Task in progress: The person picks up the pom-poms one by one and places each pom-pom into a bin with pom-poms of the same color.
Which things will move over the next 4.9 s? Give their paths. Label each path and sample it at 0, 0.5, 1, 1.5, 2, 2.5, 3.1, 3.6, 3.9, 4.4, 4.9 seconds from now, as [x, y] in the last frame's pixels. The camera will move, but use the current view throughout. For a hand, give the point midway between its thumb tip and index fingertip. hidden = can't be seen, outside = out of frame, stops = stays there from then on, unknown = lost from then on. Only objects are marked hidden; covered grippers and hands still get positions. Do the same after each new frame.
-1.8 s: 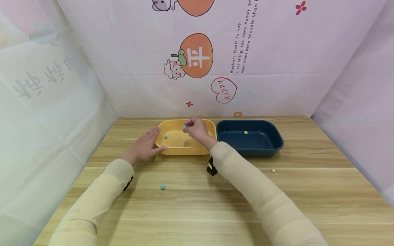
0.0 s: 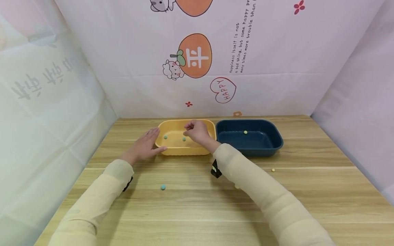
blue pom-pom: [163, 187] [163, 187] [163, 187] [163, 187] [163, 187] [162, 188] [162, 187] [162, 181] [164, 171] [170, 152] [180, 133]
right hand: [188, 131] [184, 140] [175, 156] [166, 177] [165, 187] [165, 189] [165, 188] [166, 182] [167, 172] [172, 153] [182, 134]

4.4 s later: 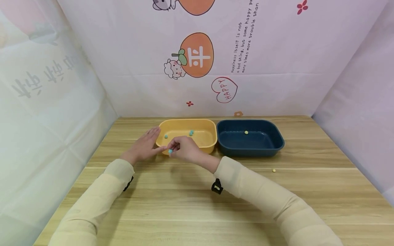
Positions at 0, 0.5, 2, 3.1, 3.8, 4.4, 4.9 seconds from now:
blue pom-pom: [171, 151] [180, 133] [187, 128] hidden hidden hidden hidden
right hand: [173, 153] [183, 134] [190, 128] [189, 127] [204, 124] [233, 125] [260, 131]

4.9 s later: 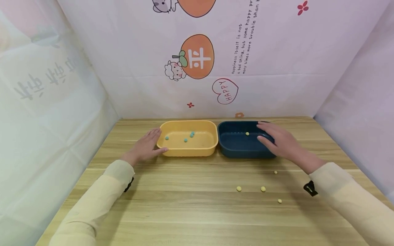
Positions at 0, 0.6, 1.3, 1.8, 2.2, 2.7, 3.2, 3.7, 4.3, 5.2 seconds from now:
left hand: [168, 139] [167, 139] [174, 140] [195, 152] [208, 164] [226, 177] [241, 186] [245, 188] [245, 191] [243, 190]
right hand: [261, 133] [277, 140] [283, 144] stops

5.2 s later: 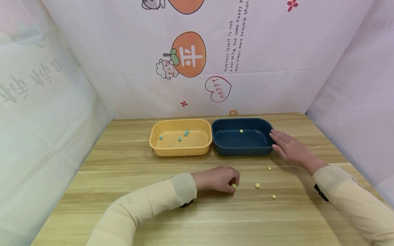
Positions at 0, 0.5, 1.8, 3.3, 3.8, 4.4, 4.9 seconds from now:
yellow pom-pom: [234, 186] [235, 183] [239, 134] hidden hidden [220, 138] [220, 138]
left hand: [238, 188] [239, 186] [245, 135] [241, 127] [245, 127] [256, 142] [264, 163]

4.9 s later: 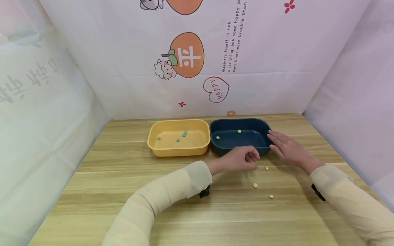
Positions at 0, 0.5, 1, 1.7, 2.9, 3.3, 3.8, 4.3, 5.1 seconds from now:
yellow pom-pom: [255, 185] [255, 185] [256, 185] [257, 185] [257, 176] [254, 158] [243, 133] [239, 131] [234, 131]
left hand: [262, 163] [266, 179] [266, 185] [263, 187] [263, 176] [260, 158] [249, 134] [244, 129] [239, 129]

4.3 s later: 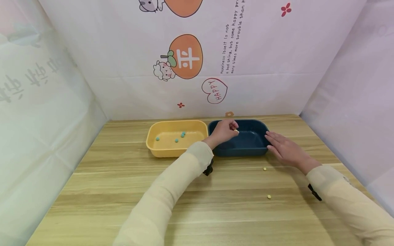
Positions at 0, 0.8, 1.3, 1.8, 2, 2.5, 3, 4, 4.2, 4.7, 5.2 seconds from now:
left hand: [242, 130] [237, 130] [237, 130] [238, 131] [242, 132] [258, 140] [270, 159] [270, 169] stops

